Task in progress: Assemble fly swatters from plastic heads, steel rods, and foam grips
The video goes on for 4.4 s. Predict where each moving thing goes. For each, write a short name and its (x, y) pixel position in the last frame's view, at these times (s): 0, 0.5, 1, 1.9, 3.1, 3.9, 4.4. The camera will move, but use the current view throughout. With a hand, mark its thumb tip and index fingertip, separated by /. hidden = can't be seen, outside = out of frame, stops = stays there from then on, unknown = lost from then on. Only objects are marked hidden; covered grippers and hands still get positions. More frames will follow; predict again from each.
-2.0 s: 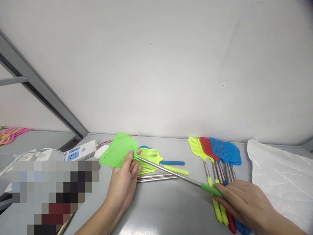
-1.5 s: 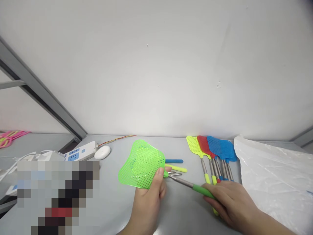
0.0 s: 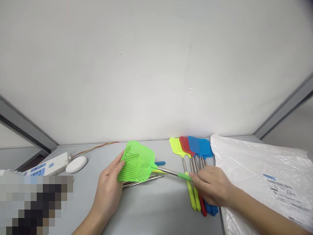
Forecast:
green fly swatter: (159, 168) (181, 137) (193, 157) (191, 159) (195, 165) stops
left hand: (124, 160)/(127, 149) (130, 165)/(133, 151) (150, 186)/(159, 177) (151, 182)/(159, 175) outside/(143, 196) outside/(137, 224) outside/(129, 217)
right hand: (197, 181)/(188, 176) (212, 167)/(201, 155) (209, 183)/(198, 170) (191, 193)/(189, 175) outside/(150, 207) outside/(148, 220) outside/(149, 223)

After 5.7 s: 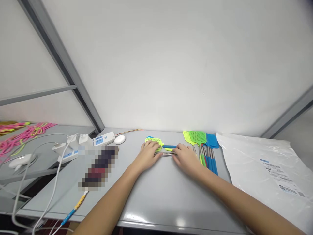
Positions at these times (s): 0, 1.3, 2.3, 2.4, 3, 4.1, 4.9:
steel rod: (166, 155) (166, 155) (161, 150) (161, 153) (154, 148) (152, 144) (154, 145)
left hand: (162, 153)/(163, 148) (166, 160)/(164, 156) (165, 149)/(161, 156) (165, 149)/(162, 157) (154, 140)/(157, 148) (150, 138)/(153, 143) (154, 139)/(157, 145)
right hand: (174, 155)/(174, 153) (173, 158)/(173, 160) (177, 152)/(177, 151) (178, 151)/(177, 151) (174, 152)/(173, 153) (175, 153)/(175, 159) (175, 153)/(175, 158)

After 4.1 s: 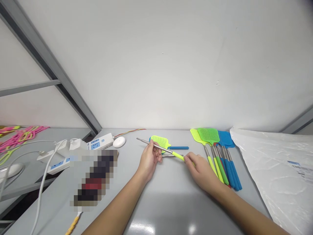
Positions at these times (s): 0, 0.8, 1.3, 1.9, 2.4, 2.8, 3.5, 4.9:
steel rod: (156, 146) (159, 147) (162, 148) (164, 148) (164, 147) (165, 147) (159, 146) (159, 151)
yellow foam grip: (181, 157) (182, 157) (179, 157) (181, 157) (183, 156) (185, 157) (177, 155) (170, 166)
left hand: (155, 141)/(159, 146) (160, 142)/(164, 148) (164, 146)/(172, 151) (153, 140)/(159, 143) (155, 141)/(161, 143) (155, 141)/(161, 143) (147, 137)/(152, 140) (153, 140)/(158, 146)
right hand: (186, 158)/(186, 165) (186, 158)/(186, 164) (185, 158)/(183, 163) (186, 158)/(184, 162) (187, 158)/(185, 162) (186, 159)/(186, 159) (186, 162)/(186, 167) (173, 173)/(179, 180)

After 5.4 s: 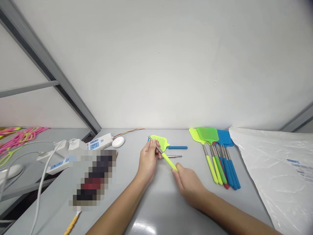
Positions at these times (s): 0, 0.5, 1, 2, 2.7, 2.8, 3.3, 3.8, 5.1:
steel rod: (159, 150) (158, 147) (159, 146) (156, 163) (160, 161) (161, 161) (158, 167) stops
yellow foam grip: (170, 163) (175, 155) (174, 153) (171, 163) (174, 161) (174, 161) (174, 163) (174, 163) (174, 174)
left hand: (154, 140)/(160, 147) (149, 141)/(156, 144) (151, 140)/(158, 144) (157, 166)/(154, 166) (160, 163)/(160, 163) (160, 163)/(160, 162) (143, 182)/(136, 164) (143, 179)/(132, 163) (161, 180)/(155, 156)
right hand: (173, 171)/(179, 177) (178, 160)/(180, 168) (183, 155)/(190, 167) (181, 163)/(182, 167) (183, 161)/(181, 157) (184, 162)/(183, 158) (183, 166)/(185, 162) (179, 175)/(191, 157) (179, 180)/(177, 178)

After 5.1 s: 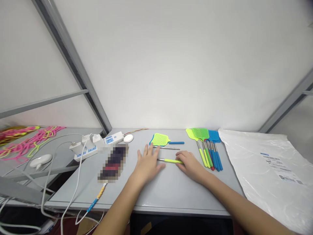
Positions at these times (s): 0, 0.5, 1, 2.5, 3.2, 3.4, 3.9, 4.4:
yellow plastic swatter head: (160, 139) (162, 140) (161, 136) (161, 132) (158, 149) stops
steel rod: (162, 160) (161, 159) (166, 154) (169, 151) (171, 153) (173, 154) (179, 147) (179, 146)
yellow foam grip: (174, 161) (174, 162) (176, 158) (180, 156) (186, 156) (188, 152) (197, 146) (197, 146)
left hand: (165, 162)/(160, 146) (164, 141)/(162, 133) (164, 141)/(162, 134) (158, 135)/(162, 133) (158, 138)/(160, 140) stops
right hand: (178, 163)/(177, 162) (178, 162)/(177, 162) (182, 159)/(176, 156) (181, 154)/(179, 155) (185, 154)/(182, 153) (188, 149)/(187, 149) (198, 141)/(196, 143) (198, 142)/(196, 143)

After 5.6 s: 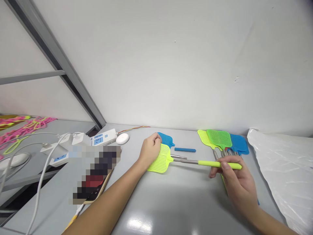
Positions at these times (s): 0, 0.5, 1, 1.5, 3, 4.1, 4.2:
yellow plastic swatter head: (159, 159) (161, 159) (162, 160) (164, 146) (165, 137) stops
steel rod: (189, 161) (193, 160) (194, 160) (200, 151) (186, 168) stops
yellow foam grip: (220, 164) (225, 163) (224, 162) (225, 155) (197, 184) stops
left hand: (158, 141)/(161, 144) (159, 141)/(161, 144) (160, 141)/(162, 144) (144, 137)/(151, 136) (176, 148)/(185, 154) (172, 147)/(168, 164) (173, 147)/(168, 165)
right hand: (224, 164)/(221, 163) (229, 160)/(227, 160) (227, 159)/(226, 161) (227, 151)/(225, 155) (196, 184)/(191, 191) stops

